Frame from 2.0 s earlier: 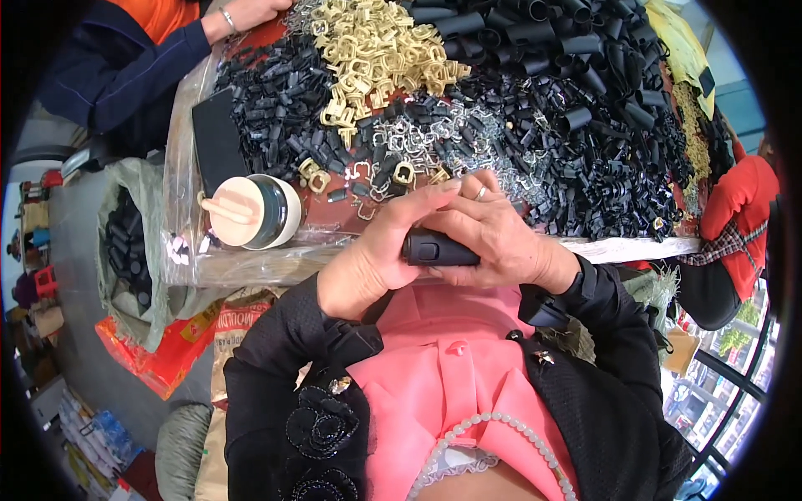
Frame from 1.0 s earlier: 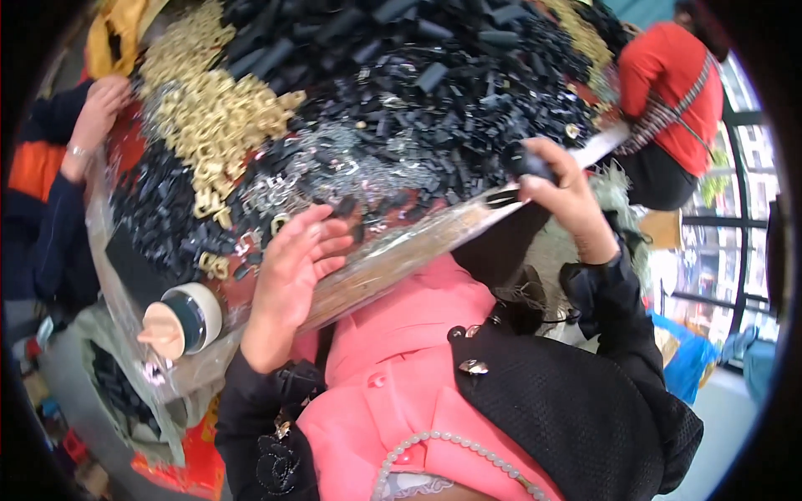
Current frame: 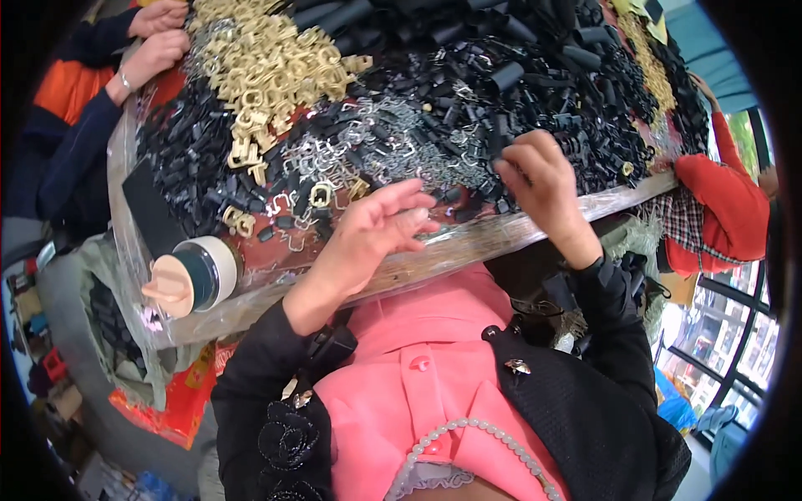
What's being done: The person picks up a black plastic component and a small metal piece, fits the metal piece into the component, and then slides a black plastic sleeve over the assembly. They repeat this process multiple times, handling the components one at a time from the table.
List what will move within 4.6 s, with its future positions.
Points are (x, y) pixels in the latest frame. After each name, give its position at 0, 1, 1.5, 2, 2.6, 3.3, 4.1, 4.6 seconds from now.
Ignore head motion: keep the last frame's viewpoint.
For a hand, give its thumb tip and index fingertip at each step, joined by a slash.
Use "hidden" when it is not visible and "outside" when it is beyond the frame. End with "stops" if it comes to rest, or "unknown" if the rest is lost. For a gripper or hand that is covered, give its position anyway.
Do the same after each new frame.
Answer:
black plastic component: hidden (321, 222) (338, 209) (334, 194) (331, 205) (342, 217) (355, 188) (355, 177)
small metal pin: hidden hidden hidden (372, 196) (386, 207) hidden hidden hidden
left hand: (419, 211)/(424, 192) (353, 227)/(346, 207) (369, 205)/(365, 198) (362, 188)/(365, 194) (360, 204)/(356, 205) (361, 220)/(353, 206) (373, 185)/(362, 182) (368, 174)/(364, 178)
right hand: (505, 170)/(510, 160) (389, 179)/(393, 178) (377, 197)/(375, 204) (387, 190)/(383, 197) (396, 201)/(398, 211) (375, 208)/(372, 199) (383, 190)/(386, 179) (381, 183)/(376, 174)

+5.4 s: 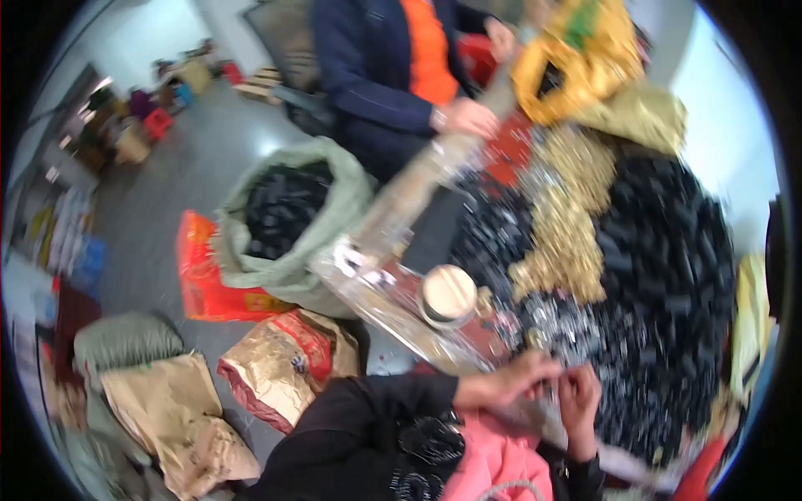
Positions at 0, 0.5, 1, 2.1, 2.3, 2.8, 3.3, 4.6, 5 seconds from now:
black plastic component: (549, 380) (551, 366) (546, 381) (531, 347) (536, 340) (536, 358) (531, 347) (547, 346) (548, 350)
left hand: (556, 366)/(555, 373) (544, 355)/(553, 364) (542, 376)/(550, 382) (522, 344)/(528, 347) (526, 338)/(531, 342) (530, 349)/(535, 355) (527, 342)/(534, 348) (534, 344)/(543, 348) (537, 344)/(546, 351)
right hand: (565, 377)/(568, 379) (561, 382)/(566, 375) (544, 393)/(550, 386) (578, 369)/(583, 368) (566, 357)/(571, 357) (558, 369)/(562, 365) (556, 358)/(561, 352) (558, 367)/(559, 363) (566, 359)/(562, 363)

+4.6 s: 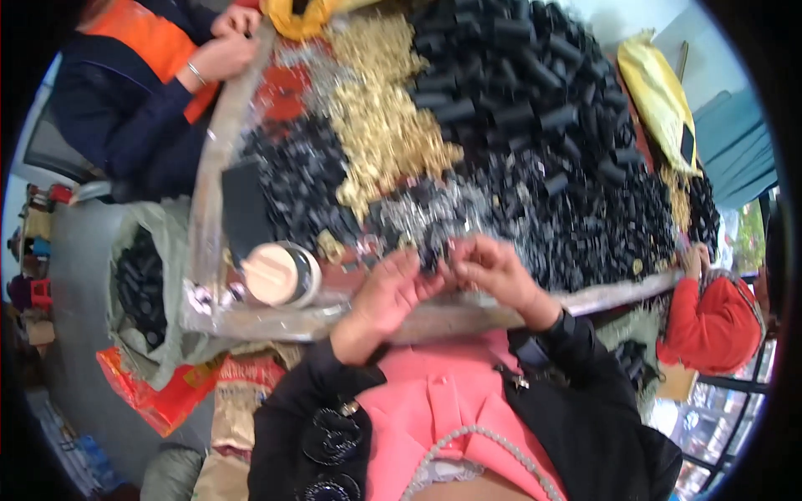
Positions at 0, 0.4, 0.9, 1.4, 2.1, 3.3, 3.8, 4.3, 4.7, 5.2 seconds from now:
black plastic component: (431, 250) (434, 254) (442, 265) (445, 270) (392, 258) (412, 267) (402, 262) (392, 257) stops
silver U-shaped metal clip: (451, 254) (452, 253) (444, 269) hidden hidden hidden hidden hidden hidden hidden
beige plastic clip: hidden (409, 243) (409, 243) (409, 243) (408, 242) (411, 274) (401, 269) (391, 263) stops
left hand: (414, 257)/(428, 254) (416, 257)/(434, 255) (426, 271)/(441, 264) (431, 278)/(445, 272) (386, 267)/(397, 256) (403, 276)/(415, 272) unknown
right hand: (458, 264)/(457, 259) (461, 251)/(461, 257) (455, 268)/(460, 269) (454, 283)/(459, 280) (419, 251)/(421, 244) (444, 274)/(448, 265) (432, 246)/(435, 241) (448, 285)/(445, 271) (461, 281)/(455, 266) (447, 284)/(440, 274)

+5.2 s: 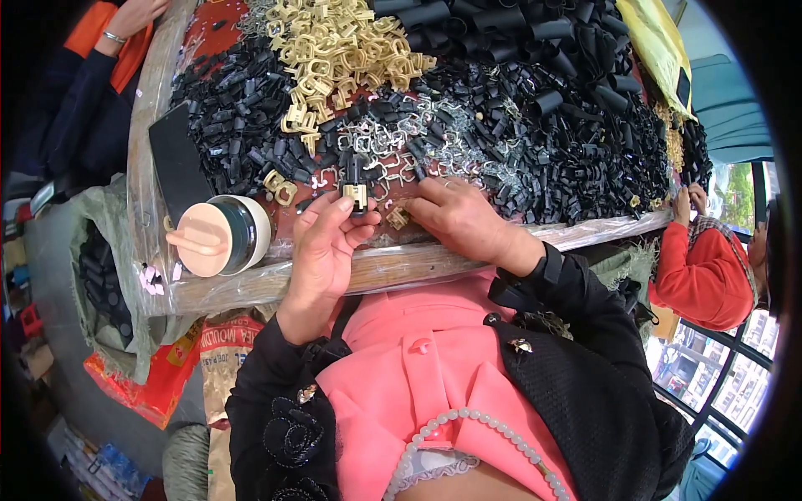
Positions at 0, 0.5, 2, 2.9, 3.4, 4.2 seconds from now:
black plastic component: (353, 187) (390, 193) (416, 205) (412, 208) hidden hidden
beige plastic clip: (355, 195) (394, 203) (417, 218) hidden hidden hidden
black plastic sleeve: (549, 103) (549, 103) (542, 99) (459, 206) (447, 212) (433, 235)
left hand: (344, 200)/(358, 192) (384, 209)/(387, 193) (404, 207)/(415, 202) (421, 208)/(423, 196) (423, 201)/(426, 188) (411, 153)/(430, 135)
right hand: (425, 219)/(415, 207) (428, 206)/(422, 219) (544, 112)/(543, 87) (474, 163)/(446, 163) (463, 188)/(436, 164) (451, 273)/(406, 205)

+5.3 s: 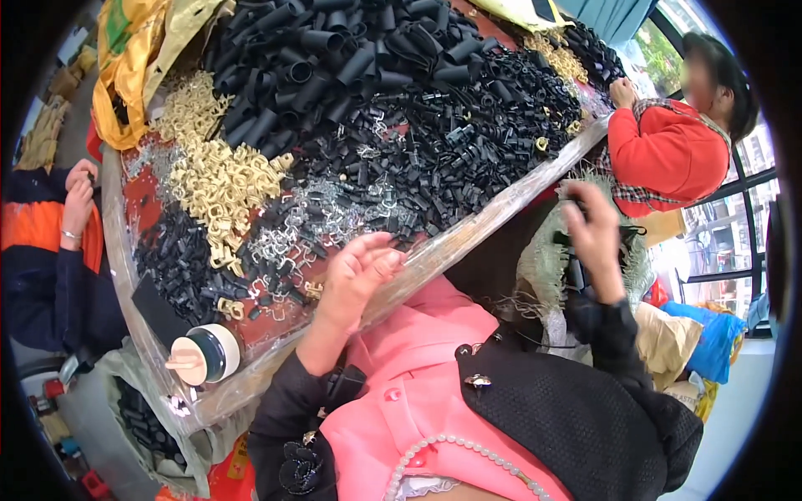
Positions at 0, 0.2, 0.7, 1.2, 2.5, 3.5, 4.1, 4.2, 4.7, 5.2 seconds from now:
black plastic component: hidden hidden hidden (341, 248) (309, 302) (317, 277) (318, 279) (308, 276) (286, 280) (285, 271)
left hand: (391, 255)/(392, 236) (372, 253)/(360, 230) (365, 249)/(352, 229) (346, 252)/(352, 238) (328, 294)/(320, 289) (309, 289)/(322, 268) (313, 291)/(325, 273) (303, 292)/(315, 274) (279, 295)/(288, 280) (275, 284)/(288, 266)
right hand: (566, 212)/(569, 192) (607, 232)/(613, 221) (463, 140)/(459, 128) (364, 265)/(355, 255) (325, 285)/(329, 290) (335, 283)/(327, 276) (337, 289)/(328, 283) (325, 286)/(316, 280) (298, 230)/(299, 227) (311, 245)/(318, 253)

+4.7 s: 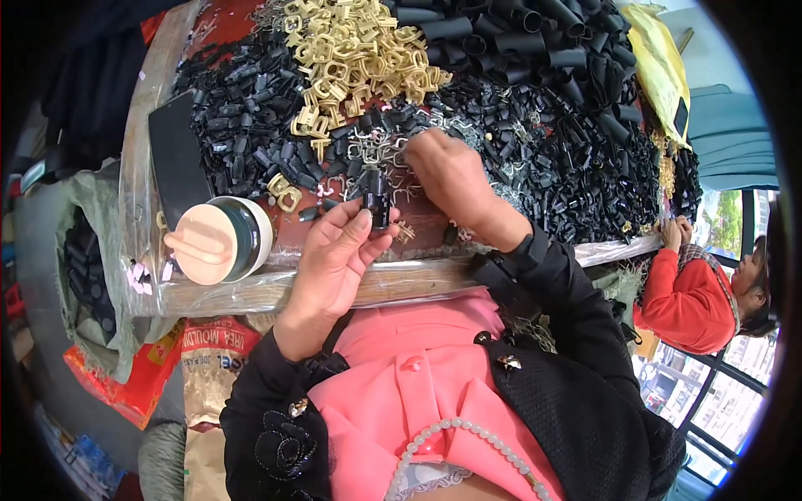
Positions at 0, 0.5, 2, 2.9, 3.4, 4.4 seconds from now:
black plastic component: (377, 200) (389, 192) (403, 199) (405, 196) (401, 194) (409, 214)
silver U-shaped metal clip: hidden (419, 193) (421, 196) (424, 193) (433, 192) (415, 221)
left hand: (362, 214)/(376, 201) (373, 202)/(390, 187) (388, 212)/(398, 195) (389, 210)/(395, 191) (383, 208)/(396, 192) (389, 225)/(403, 213)
right hand: (412, 152)/(414, 151) (434, 182)/(434, 195) (427, 195)/(437, 184) (430, 195)/(433, 187) (440, 197)/(443, 196) (434, 232)/(435, 213)

